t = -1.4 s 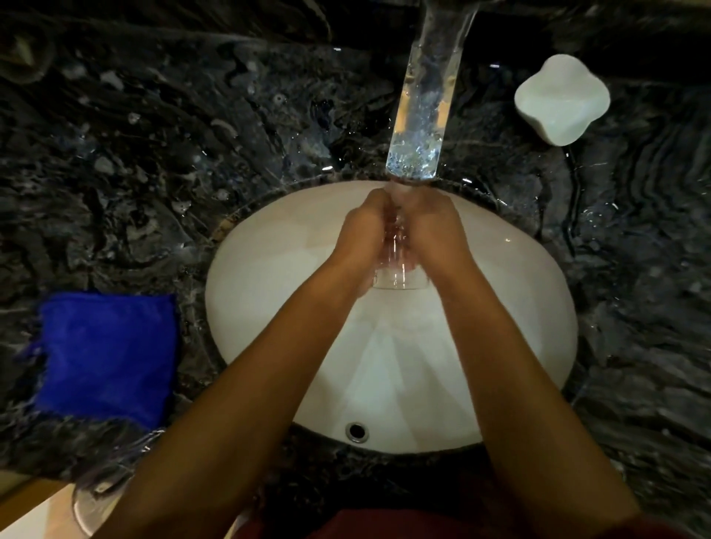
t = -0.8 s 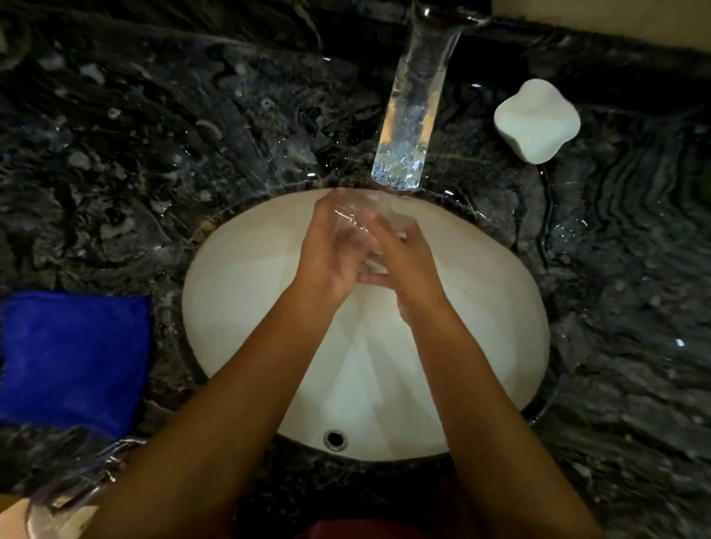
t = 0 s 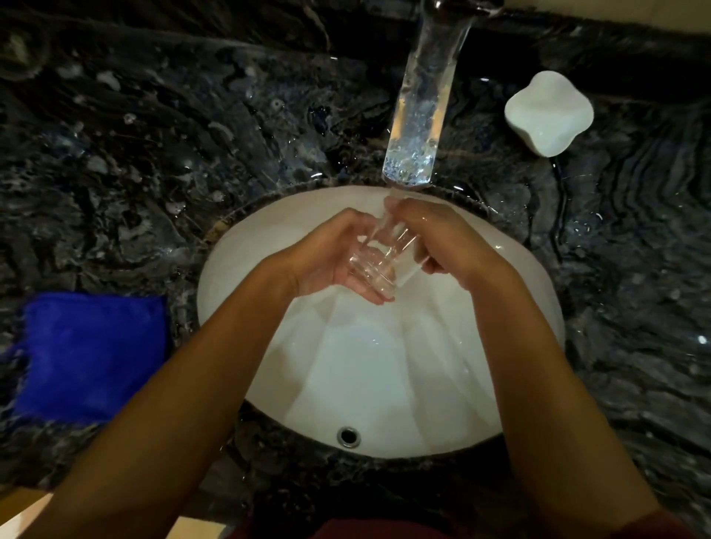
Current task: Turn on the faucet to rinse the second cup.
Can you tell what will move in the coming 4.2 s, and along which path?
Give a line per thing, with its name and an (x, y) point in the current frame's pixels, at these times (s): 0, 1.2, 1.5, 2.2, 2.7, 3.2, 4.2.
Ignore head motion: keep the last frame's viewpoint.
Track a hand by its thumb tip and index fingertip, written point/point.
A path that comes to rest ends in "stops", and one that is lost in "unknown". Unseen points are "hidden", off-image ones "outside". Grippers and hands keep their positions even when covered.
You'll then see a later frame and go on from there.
clear glass cup: (387, 253) (381, 221) (386, 222) (410, 226) (399, 227) (395, 240) (377, 238)
left hand: (382, 223)/(396, 249) (356, 197)/(371, 192) (390, 196)/(393, 204) (411, 207)/(416, 194) (369, 176)/(407, 204) (388, 194)/(416, 214) (391, 198)/(406, 221)
right hand: (383, 198)/(380, 230) (395, 195)/(382, 208) (398, 200)/(401, 184) (408, 208)/(379, 225) (386, 229)/(411, 199) (415, 194)/(418, 229) (380, 250)/(357, 238)

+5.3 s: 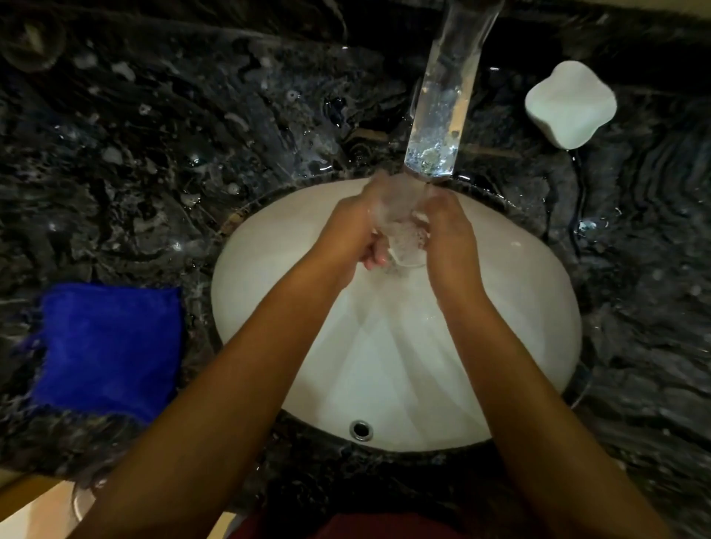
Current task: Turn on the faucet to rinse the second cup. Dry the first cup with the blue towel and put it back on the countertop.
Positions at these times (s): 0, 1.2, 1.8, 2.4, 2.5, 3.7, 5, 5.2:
clear glass cup: (401, 224) (393, 213) (371, 265) (309, 278) (287, 269) outside outside outside
blue towel: (109, 349) (109, 349) (109, 349) (109, 349) (109, 349) (109, 349) (55, 389) outside
left hand: (384, 189)/(403, 210) (419, 229)/(390, 201) (384, 210)/(394, 242) (344, 289)/(310, 218) (328, 288)/(285, 212) outside outside outside
right hand: (429, 190)/(412, 184) (422, 204)/(415, 221) (442, 246)/(421, 227) (427, 120)/outside (419, 140)/(468, 13) (201, 320)/(180, 236) (68, 328)/(76, 326) outside

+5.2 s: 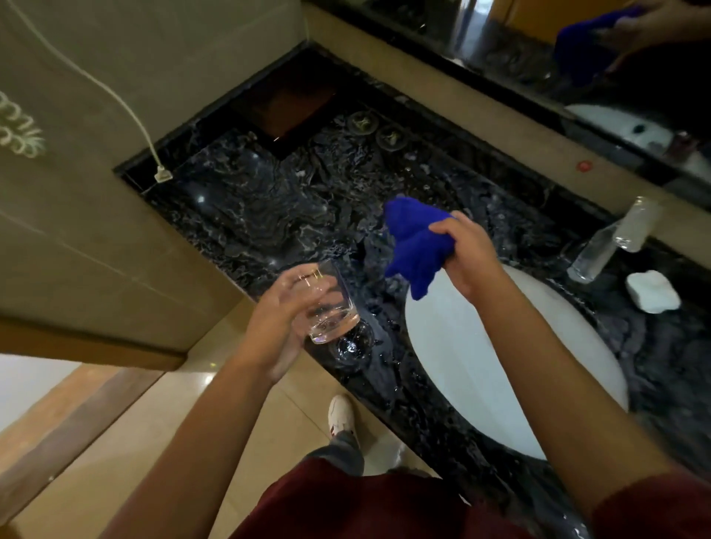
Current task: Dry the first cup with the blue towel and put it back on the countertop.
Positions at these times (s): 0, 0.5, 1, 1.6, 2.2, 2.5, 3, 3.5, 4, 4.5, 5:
clear glass cup: (325, 303) (507, 327) (664, 382) outside outside outside outside outside outside outside outside
blue towel: (417, 242) (672, 332) outside outside outside outside outside outside outside outside outside
left hand: (325, 291)/(322, 273) (522, 279)/(517, 317) outside/(690, 358) outside outside outside (710, 339)/outside outside outside outside outside
right hand: (429, 229)/(441, 226) (675, 315)/(695, 328) outside outside outside outside outside outside outside outside outside

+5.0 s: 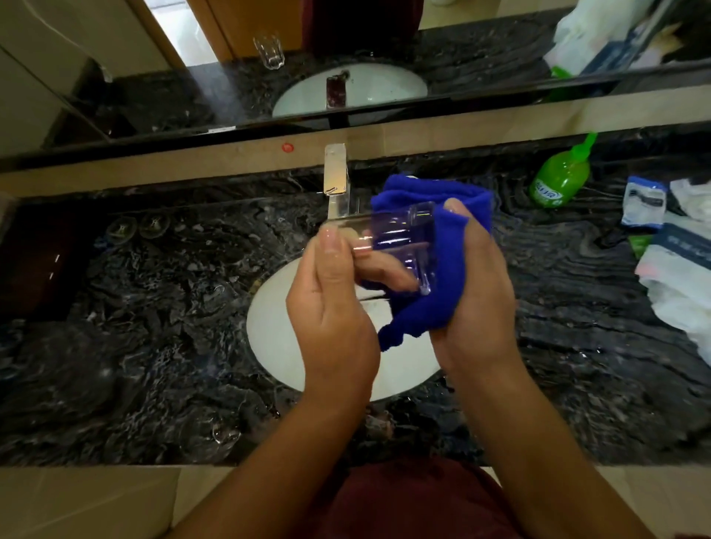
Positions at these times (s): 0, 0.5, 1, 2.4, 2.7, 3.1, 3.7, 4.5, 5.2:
clear glass cup: (380, 250) (381, 273) (380, 251) (375, 270) (375, 254) (356, 260) (397, 301) (391, 289) (373, 269)
blue towel: (438, 250) (434, 244) (420, 236) (413, 285) (422, 277) (388, 264) (416, 282) (433, 271) (420, 257)
left hand: (327, 233)/(377, 249) (327, 233)/(391, 243) (347, 255)/(386, 248) (305, 236)/(367, 244) (315, 233)/(371, 235) (316, 233)/(361, 282) (337, 240)/(377, 252) (356, 243)/(381, 267) (385, 270)/(369, 226)
right hand: (450, 206)/(416, 200) (411, 235)/(422, 197) (395, 226)/(413, 195) (432, 235)/(391, 236) (445, 212)/(390, 213) (360, 264)/(371, 210) (387, 232)/(367, 248) (422, 218)/(426, 242) (443, 211)/(394, 215)

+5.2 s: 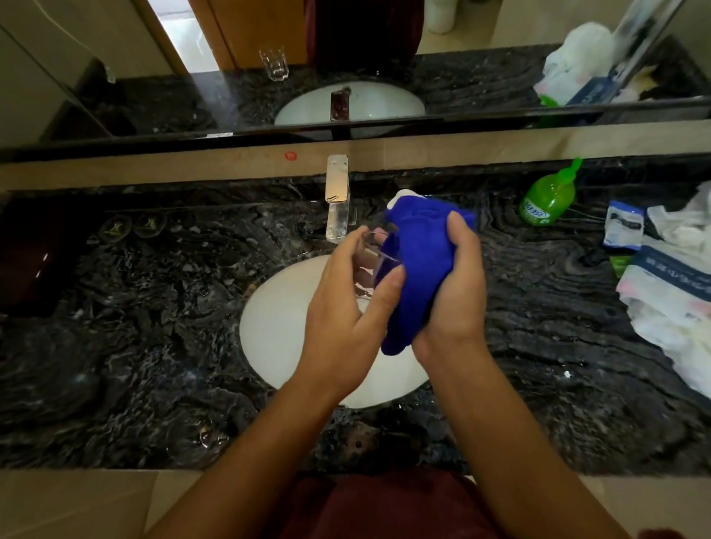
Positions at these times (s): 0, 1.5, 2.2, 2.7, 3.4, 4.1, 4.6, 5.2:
clear glass cup: (378, 270) (336, 276) (341, 306) (352, 320) (348, 296) (343, 281) (334, 276) (344, 303)
blue towel: (422, 261) (367, 299) (378, 274) (384, 304) (374, 242) (384, 313) (378, 306) (344, 312)
left hand: (391, 271)/(375, 230) (281, 228)/(306, 233) (300, 240)/(360, 266) (342, 247)/(378, 270) (312, 254)/(332, 268) (318, 233)/(331, 248) (291, 230)/(314, 229) (343, 255)/(356, 289)
right hand: (446, 218)/(399, 221) (399, 227)/(339, 235) (390, 239)/(364, 230) (399, 228)/(390, 287) (347, 251)/(377, 223) (356, 263)/(344, 282) (367, 284)/(335, 271) (381, 304)/(344, 298)

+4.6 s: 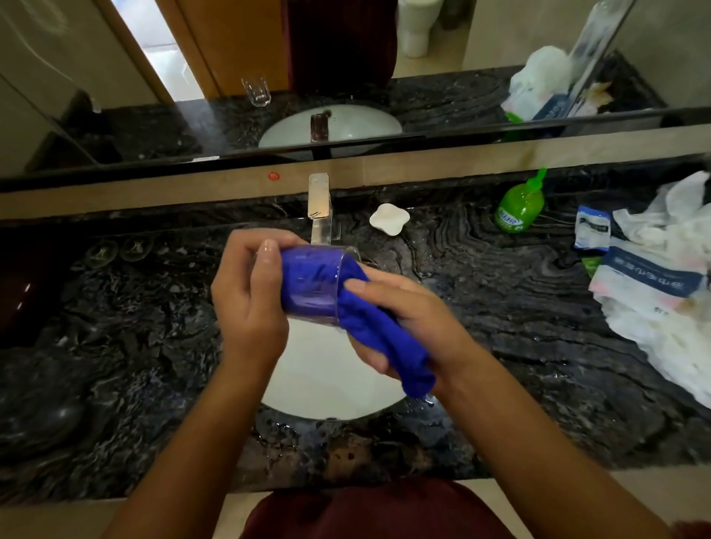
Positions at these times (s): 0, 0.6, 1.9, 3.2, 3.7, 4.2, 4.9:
clear glass cup: (313, 284) (326, 312) (312, 290) (334, 294) (348, 292) (339, 288) (345, 269)
blue towel: (355, 311) (325, 320) (351, 313) (346, 308) (370, 306) (349, 303) (375, 289)
left hand: (271, 243)/(293, 242) (323, 266)/(338, 298) (306, 253)/(339, 270) (301, 234)/(338, 294) (325, 281)/(324, 248) (295, 236)/(339, 280) (266, 217)/(358, 256)
right hand: (343, 290)/(314, 280) (361, 310)/(324, 306) (358, 352)/(334, 269) (342, 343)/(327, 283) (367, 301)/(355, 290) (349, 337)/(334, 285) (361, 316)/(362, 258)

